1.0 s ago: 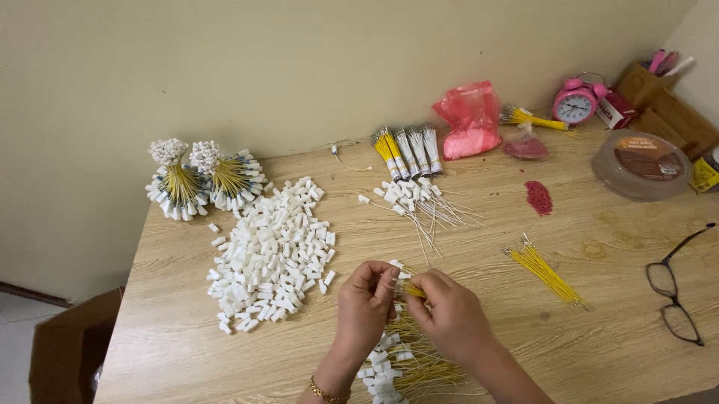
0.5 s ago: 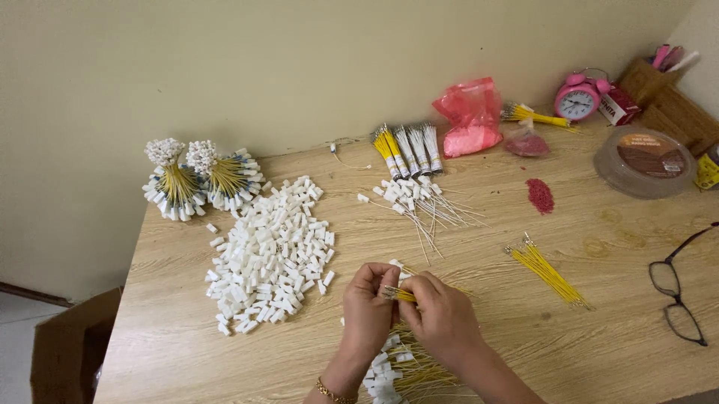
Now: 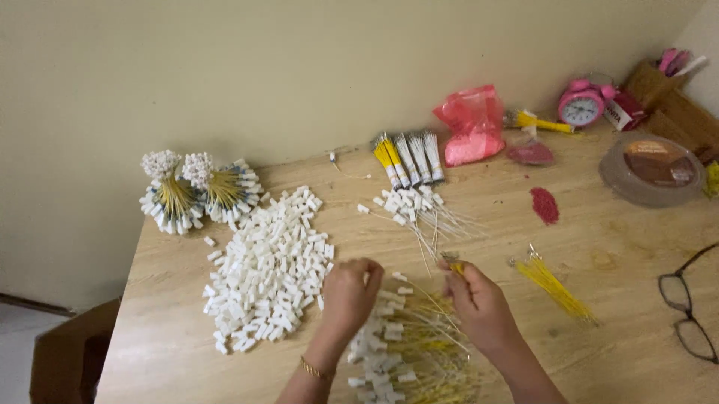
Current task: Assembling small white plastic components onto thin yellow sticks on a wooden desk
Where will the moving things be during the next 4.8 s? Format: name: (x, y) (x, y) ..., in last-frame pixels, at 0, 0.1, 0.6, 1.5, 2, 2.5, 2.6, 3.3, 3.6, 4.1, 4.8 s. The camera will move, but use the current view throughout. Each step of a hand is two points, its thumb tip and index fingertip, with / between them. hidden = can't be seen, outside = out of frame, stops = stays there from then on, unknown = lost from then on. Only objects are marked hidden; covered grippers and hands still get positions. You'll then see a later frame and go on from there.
bunch of thin yellow sticks: (456, 268) (461, 261) (440, 254) (441, 291) (441, 303) (444, 313) (442, 315) (438, 308) (433, 308) (429, 293) (468, 261)
white plastic connector with wire: (363, 209) (363, 209) (365, 212) (409, 293) (410, 300) (407, 304) (409, 305) (411, 304) (410, 303) (409, 290) (408, 286)
left hand: (379, 267)/(381, 272) (368, 242)/(369, 240) (363, 211)/(364, 211) (407, 296)/(409, 298) (407, 304)/(409, 306) (399, 301)/(404, 297) (400, 303)/(407, 300) (405, 299)/(408, 299) (404, 295)/(407, 296) (402, 294)/(403, 297) (382, 215)/(386, 195)
right hand: (450, 276)/(443, 285) (451, 269)/(446, 281) (433, 262)/(431, 267) (424, 302)/(418, 294) (424, 309)/(418, 304) (435, 314)/(428, 306) (432, 316)/(427, 310) (432, 314)/(431, 307) (426, 310)/(424, 305) (424, 291)/(424, 296) (455, 268)/(449, 269)

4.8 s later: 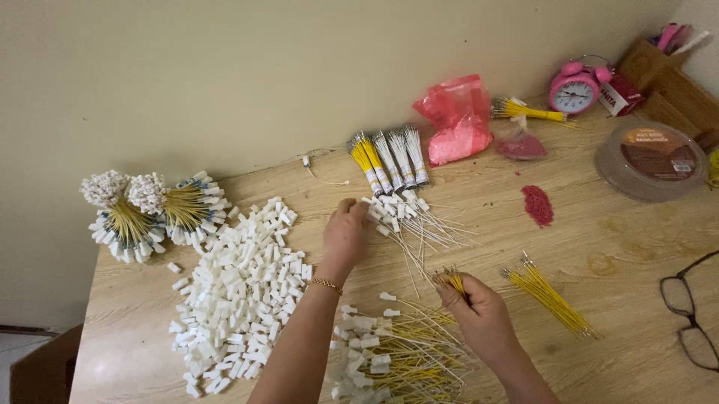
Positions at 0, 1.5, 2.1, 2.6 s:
bunch of thin yellow sticks: (455, 282) (432, 337) (431, 357) (432, 360)
white plastic connector with wire: (363, 208) (395, 358) (389, 360) (388, 364)
left hand: (360, 227)/(364, 204) (392, 347)/(396, 345) (385, 350)/(387, 341) (380, 354)/(389, 340)
right hand: (441, 290)/(434, 290) (410, 347)/(407, 337) (412, 364)/(413, 357) (414, 367)/(417, 358)

